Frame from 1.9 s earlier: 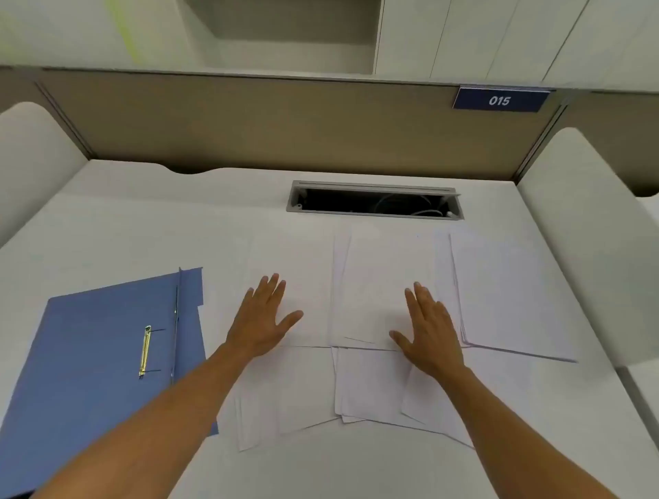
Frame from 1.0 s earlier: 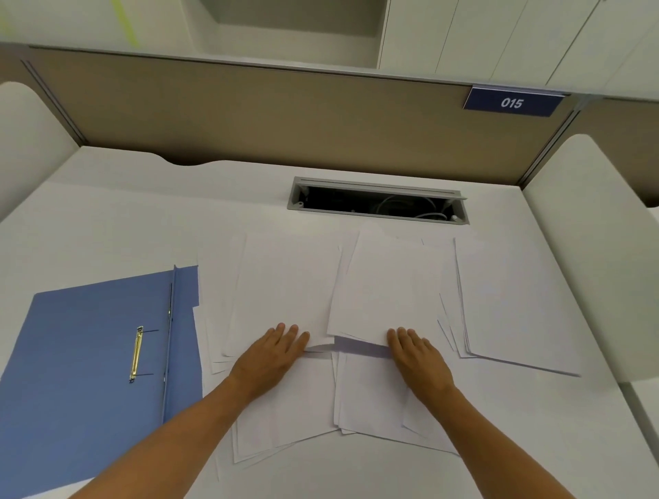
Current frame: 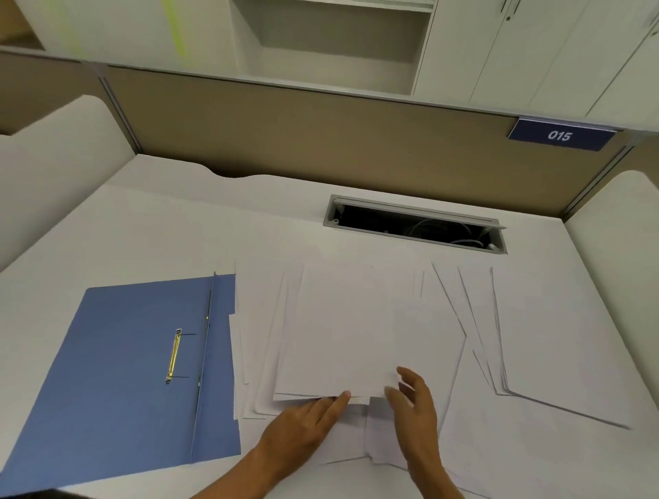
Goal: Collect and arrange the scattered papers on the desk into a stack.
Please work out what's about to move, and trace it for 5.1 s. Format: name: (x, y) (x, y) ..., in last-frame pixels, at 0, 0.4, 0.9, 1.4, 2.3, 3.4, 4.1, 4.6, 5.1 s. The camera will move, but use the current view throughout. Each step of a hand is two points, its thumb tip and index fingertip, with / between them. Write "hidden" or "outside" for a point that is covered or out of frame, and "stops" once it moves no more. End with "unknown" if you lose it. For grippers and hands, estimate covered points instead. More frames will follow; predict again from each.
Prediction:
white paper stack: (335, 331) (335, 333) (379, 338) (383, 354) (387, 358) (387, 356) (394, 328) (417, 352) (408, 341)
white paper sheets: (257, 303) (257, 303) (257, 303) (286, 318) (285, 313) hidden hidden hidden hidden
left hand: (319, 442)/(338, 374) (329, 459)/(351, 389) (283, 378)/(271, 369) (278, 358)/(235, 348) (226, 312)/(227, 304) (332, 368)/(313, 355) (357, 328)/(342, 303) (386, 353)/(356, 311) (352, 359)/(341, 339)
right hand: (387, 385)/(397, 368) (364, 371)/(365, 363) (412, 382)/(417, 365) (419, 400)/(422, 382) (426, 406)/(428, 384) (427, 401)/(426, 381) (465, 369)/(443, 350) (441, 370)/(456, 341) (439, 376)/(440, 366)

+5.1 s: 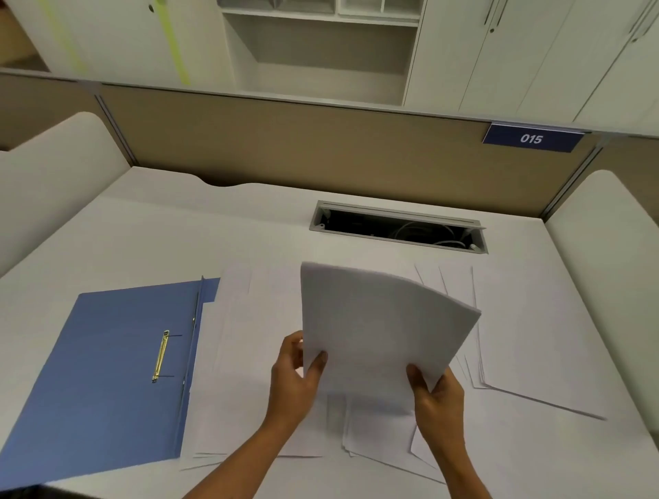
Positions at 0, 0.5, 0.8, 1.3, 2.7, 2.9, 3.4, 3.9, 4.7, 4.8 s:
white paper stack: (379, 334) (387, 378) (385, 379) (382, 381) (360, 378) (366, 357) (391, 343) (395, 344) (393, 377) (392, 377)
white paper sheets: (247, 381) (247, 381) (259, 374) (272, 369) hidden hidden hidden hidden hidden hidden
white paper sheets: (263, 281) (263, 281) (263, 281) (263, 281) (263, 281) (263, 281) (263, 281) (263, 281) (279, 331) (281, 330)
left hand: (326, 352)/(315, 334) (258, 374)/(208, 363) (261, 373)/(207, 355) (237, 364)/(212, 348) (332, 362)/(320, 328) (338, 347)/(317, 311) (355, 358)/(326, 319) (342, 351)/(329, 332) (270, 352)/(213, 331) (269, 353)/(213, 329)
right hand: (410, 367)/(412, 359) (416, 389)/(422, 375) (414, 392)/(422, 380) (418, 390)/(426, 375) (419, 371)/(410, 354) (437, 356)/(415, 347) (418, 381)/(429, 353) (417, 381)/(421, 369) (421, 399)/(427, 384) (421, 399)/(426, 384)

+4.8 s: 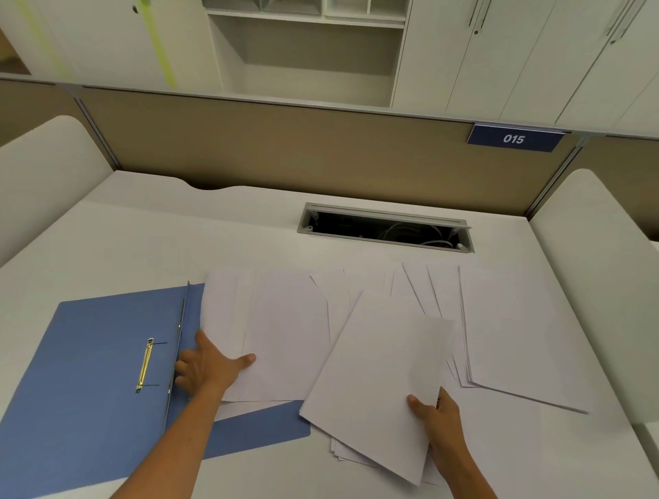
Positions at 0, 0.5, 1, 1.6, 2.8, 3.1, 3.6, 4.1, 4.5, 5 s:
white paper stack: (381, 379) (380, 380) (380, 380) (380, 381) (349, 363) (335, 371) (368, 311) (372, 335) (371, 336) (400, 354)
white paper sheets: (265, 335) (266, 331) (264, 333) (277, 326) (282, 331) hidden hidden hidden hidden hidden
white paper sheet: (242, 407) (242, 407) (242, 407) (242, 407) (242, 407) (242, 407) (242, 407) (242, 407) (242, 407) (263, 339)
left hand: (257, 358)/(199, 335) (239, 327)/(217, 334) (229, 330)/(217, 332) (258, 346)/(245, 324) (282, 324)/(281, 317) (310, 334)/(304, 318) (326, 311)/(304, 283) (331, 332)/(308, 303) (323, 357)/(314, 334) (253, 360)/(227, 351)
right hand: (409, 400)/(415, 385) (409, 401)/(414, 386) (409, 400)/(414, 385) (408, 398)/(425, 376) (392, 383)/(398, 355) (381, 379)/(379, 357) (409, 352)/(417, 319) (399, 361)/(405, 345) (396, 373)/(395, 364) (423, 389)/(425, 371)

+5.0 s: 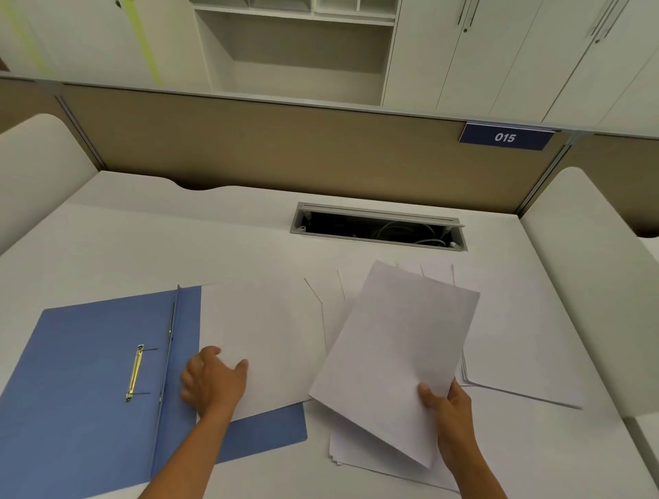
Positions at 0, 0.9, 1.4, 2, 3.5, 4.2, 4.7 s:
white paper stack: (396, 355) (392, 372) (358, 369) (344, 381) (369, 367) (356, 389) (356, 389)
white paper sheet: (257, 345) (270, 326) (370, 348) hidden hidden hidden hidden
left hand: (247, 365)/(220, 356) (256, 315)/(237, 293) (325, 338)/(314, 311) (323, 351)/(321, 334) (342, 368)/(338, 345) (332, 384)/(326, 360) (332, 383)/(323, 360)
right hand: (419, 390)/(421, 372) (414, 402)/(433, 376) (390, 404)/(407, 375) (391, 393)/(397, 363) (401, 379)/(410, 355) (459, 383)/(480, 366) (493, 400)/(486, 373)

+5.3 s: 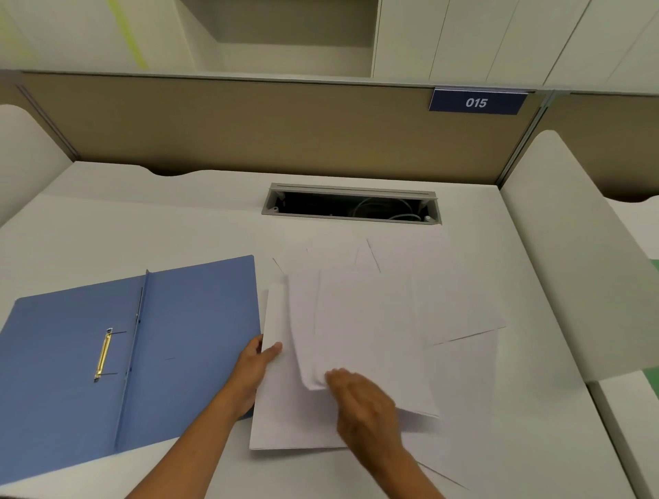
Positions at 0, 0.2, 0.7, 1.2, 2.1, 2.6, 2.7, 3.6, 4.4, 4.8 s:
white paper stack: (304, 370) (314, 368) (318, 357) (332, 289) (318, 322) (310, 328) (298, 339) (255, 359) (243, 369) (249, 359)
white paper sheets: (360, 337) (334, 354) (325, 353) hidden hidden hidden hidden hidden hidden hidden
white paper sheet: (443, 288) (443, 288) (443, 288) (443, 288) (443, 288) (443, 288) (443, 288) (411, 289) (201, 338) hidden
left hand: (282, 340)/(280, 336) (281, 331)/(277, 327) (294, 353)/(272, 315) (279, 317)/(253, 274) (273, 324)/(248, 294) (271, 339)/(261, 318) (265, 338)/(253, 312) (226, 355)/(217, 338) (191, 325)/(209, 328) (227, 357)/(212, 335)
right hand: (352, 392)/(331, 376) (300, 460)/(285, 430) (358, 373)/(379, 347) (380, 322)/(392, 295) (356, 345)/(368, 317) (349, 346)/(363, 322) (364, 345)/(377, 322) (415, 344)/(423, 328) (265, 400)/(248, 392) (238, 417)/(251, 392)

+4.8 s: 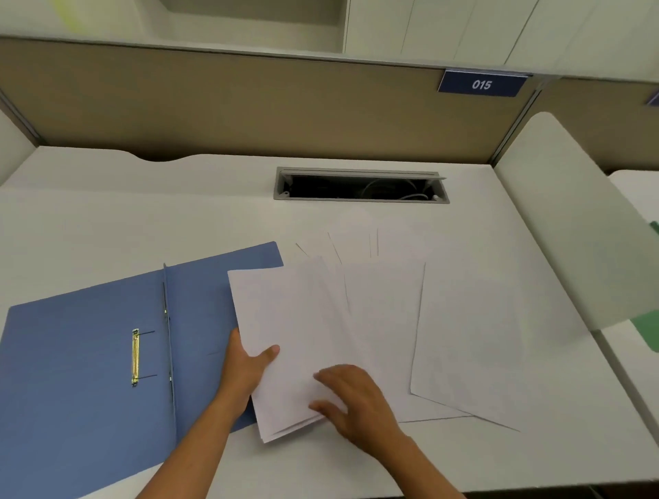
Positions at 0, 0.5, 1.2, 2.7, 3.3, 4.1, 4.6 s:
white paper stack: (299, 345) (299, 347) (303, 346) (301, 345) (300, 347) (303, 345) (304, 367)
white paper sheets: (384, 334) (384, 334) (384, 334) (406, 339) (401, 339) (404, 307) (317, 318)
left hand: (278, 345)/(255, 325) (278, 346)/(258, 323) (282, 350)/(262, 327) (279, 353)/(256, 329) (278, 353)/(254, 330) (280, 352)/(257, 329) (252, 358)/(265, 365)
right hand: (313, 399)/(316, 374) (460, 376)/(523, 376) (478, 350)/(483, 338) (413, 352)/(455, 334) (416, 367)/(456, 334) (409, 299)/(412, 300) (363, 322)/(365, 312)

